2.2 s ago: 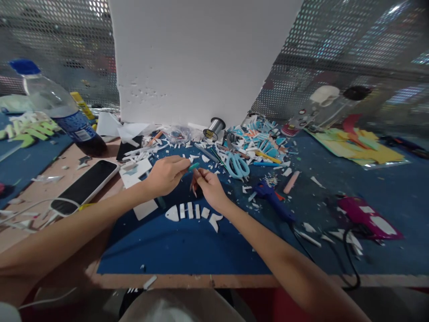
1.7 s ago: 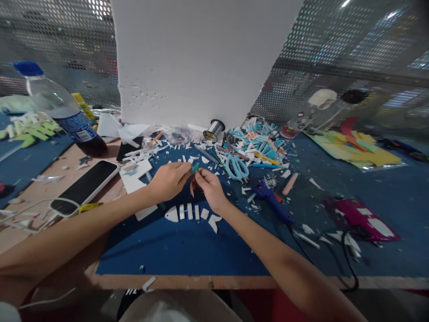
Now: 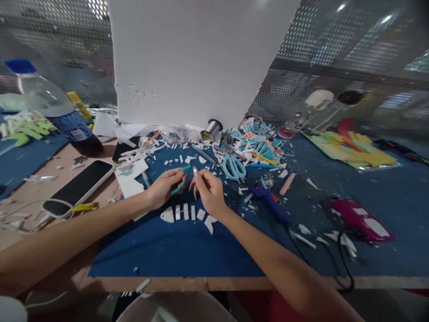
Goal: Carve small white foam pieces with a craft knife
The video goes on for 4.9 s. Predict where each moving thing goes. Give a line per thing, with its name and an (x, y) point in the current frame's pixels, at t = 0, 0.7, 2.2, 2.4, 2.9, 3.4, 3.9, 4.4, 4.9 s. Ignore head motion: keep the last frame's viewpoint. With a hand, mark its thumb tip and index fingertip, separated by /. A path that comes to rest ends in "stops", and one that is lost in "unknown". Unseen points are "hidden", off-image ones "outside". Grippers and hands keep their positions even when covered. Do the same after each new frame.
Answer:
left hand: (189, 171)/(183, 182) (188, 172)/(184, 184) (189, 173)/(184, 185) (189, 171)/(186, 183) (191, 171)/(187, 182) (185, 168)/(181, 178) (181, 166)/(176, 172) (181, 168)/(176, 173) (180, 155)/(181, 158)
right hand: (195, 173)/(195, 187) (191, 177)/(194, 192) (190, 178)/(193, 191) (190, 177)/(194, 191) (188, 173)/(189, 188) (189, 171)/(190, 186) (196, 167)/(188, 182) (183, 181)/(181, 178) (185, 173)/(183, 181)

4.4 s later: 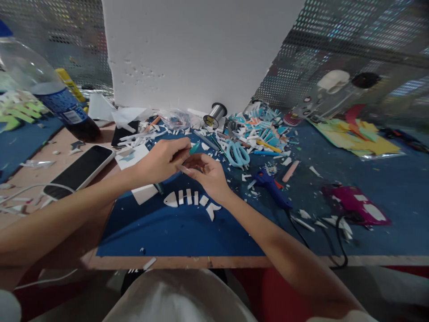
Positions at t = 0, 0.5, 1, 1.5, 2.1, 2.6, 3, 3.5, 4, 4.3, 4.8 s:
blue hot glue gun: (269, 186) (269, 186) (269, 186) (269, 186) (269, 182) (280, 176) (252, 164) (220, 169) (216, 169) stops
left hand: (186, 153)/(181, 158) (185, 139)/(185, 144) (189, 150)/(192, 154) (180, 152)/(179, 158) (179, 152)/(177, 159) (180, 152)/(175, 161) (179, 150)/(174, 159) (177, 146)/(170, 156) (178, 146)/(173, 157) stops
right hand: (188, 166)/(186, 164) (191, 159)/(187, 167) (188, 161)/(186, 165) (189, 161)/(189, 164) (267, 190)/(282, 178) (270, 181)/(281, 177) (245, 166)/(236, 177) (208, 173)/(210, 188) (203, 175)/(209, 189) (202, 175)/(209, 189) (202, 177)/(213, 191)

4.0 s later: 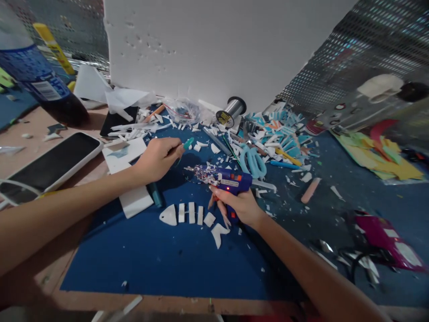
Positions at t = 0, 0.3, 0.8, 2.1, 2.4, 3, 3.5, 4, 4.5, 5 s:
right hand: (212, 189)/(216, 206) (210, 189)/(217, 206) (210, 190)/(221, 211) (210, 192)/(223, 213) (209, 192)/(224, 213) (209, 193)/(223, 213) (209, 192)/(222, 213) (209, 193)/(218, 211) (209, 194)/(218, 209) (209, 192)/(223, 214)

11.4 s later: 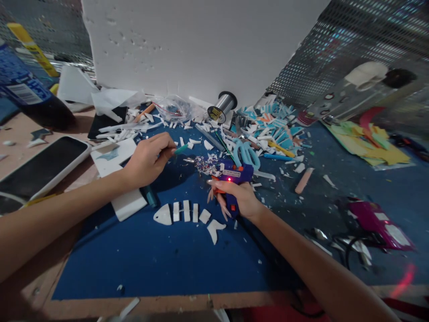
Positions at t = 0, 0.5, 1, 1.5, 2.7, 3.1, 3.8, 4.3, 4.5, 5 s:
blue hot glue gun: (231, 174) (233, 173) (243, 170) (273, 181) (281, 193) stops
small thin metal chain piece: hidden hidden hidden hidden (193, 174) (193, 179) (193, 181) (198, 179) (200, 177) (202, 175)
left hand: (171, 147)/(171, 155) (175, 147)/(168, 155) (173, 142)/(162, 152) (176, 144)/(168, 153) (182, 160)/(167, 177) (181, 165)/(168, 182) (182, 165)/(169, 183) (183, 165)/(172, 178) (188, 168)/(179, 174) (178, 169)/(182, 158)
right hand: (212, 182)/(217, 197) (214, 180)/(218, 198) (222, 172)/(230, 189) (255, 186)/(291, 183) (205, 171)/(209, 187) (207, 174)/(213, 193) (206, 170)/(215, 199) (207, 167)/(214, 195) (208, 165)/(216, 195) (209, 164)/(215, 193)

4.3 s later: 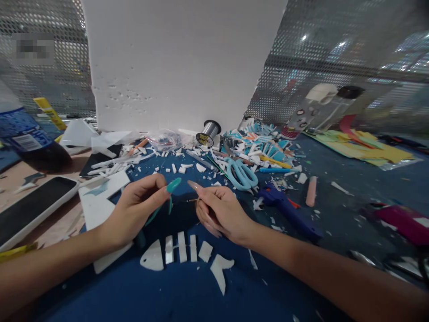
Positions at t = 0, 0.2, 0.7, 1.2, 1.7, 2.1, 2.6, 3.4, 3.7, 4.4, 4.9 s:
left hand: (170, 186)/(160, 203) (175, 190)/(167, 198) (165, 191)/(168, 179) (174, 197)/(176, 202) (170, 197)/(168, 209) (170, 197)/(166, 212) (170, 197)/(165, 214) (169, 192)/(164, 210) (161, 177)/(159, 195) (150, 168)/(149, 183) (148, 167)/(145, 183)
right hand: (195, 185)/(209, 219) (197, 183)/(211, 218) (197, 182)/(209, 215) (198, 181)/(209, 216) (195, 186)/(202, 216) (193, 186)/(202, 219) (193, 187)/(204, 220) (194, 185)/(201, 218) (198, 180)/(193, 203) (196, 179)/(198, 182) (199, 179)/(201, 180)

